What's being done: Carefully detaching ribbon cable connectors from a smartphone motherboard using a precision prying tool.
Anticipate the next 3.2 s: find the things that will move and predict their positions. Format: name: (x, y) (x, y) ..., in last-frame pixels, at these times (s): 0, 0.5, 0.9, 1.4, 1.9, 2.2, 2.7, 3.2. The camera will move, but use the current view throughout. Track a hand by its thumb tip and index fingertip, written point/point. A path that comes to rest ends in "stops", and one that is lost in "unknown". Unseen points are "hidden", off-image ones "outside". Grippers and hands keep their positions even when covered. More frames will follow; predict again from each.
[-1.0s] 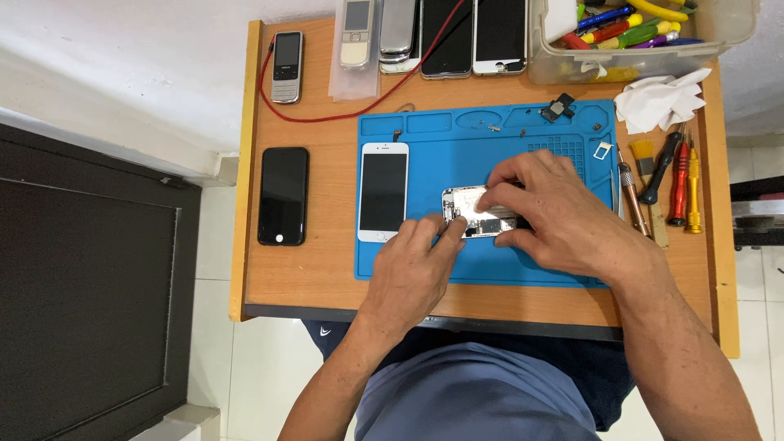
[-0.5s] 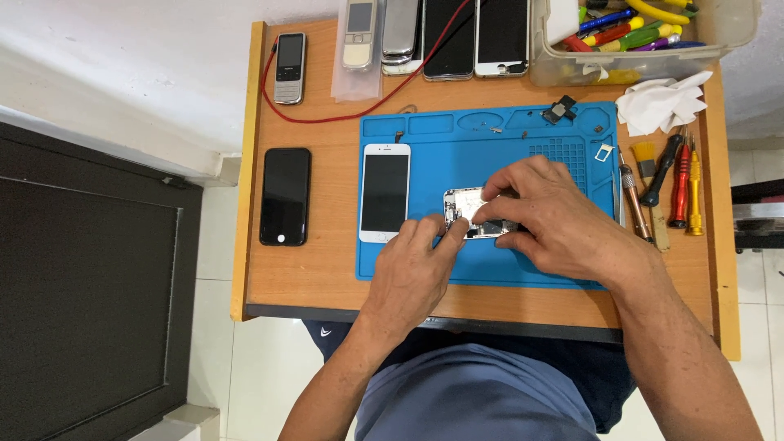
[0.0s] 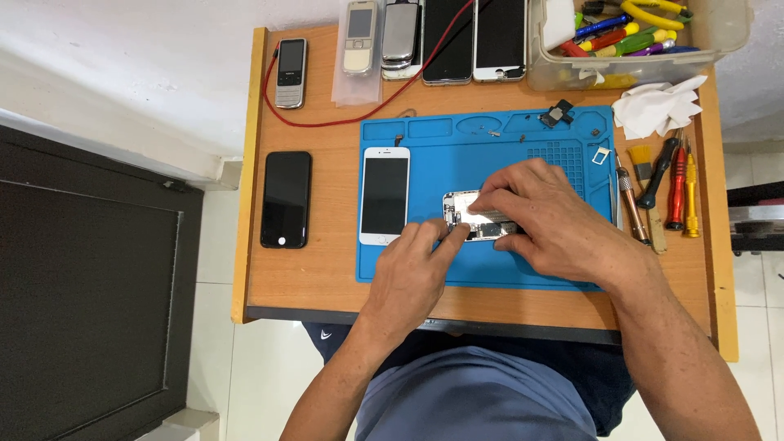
left hand: (432, 246)/(462, 226) (453, 251)/(447, 236) (450, 250)/(448, 239) (465, 263)/(451, 272) (465, 263)/(456, 267) (466, 263)/(455, 267) (465, 263)/(452, 272) (456, 255)/(446, 241)
right hand: (494, 253)/(475, 215) (496, 222)/(498, 218) (553, 181)/(547, 175) (742, 246)/(734, 239) (643, 255)/(660, 242) (613, 277)/(609, 253) (639, 247)/(665, 233) (651, 239)/(665, 239)

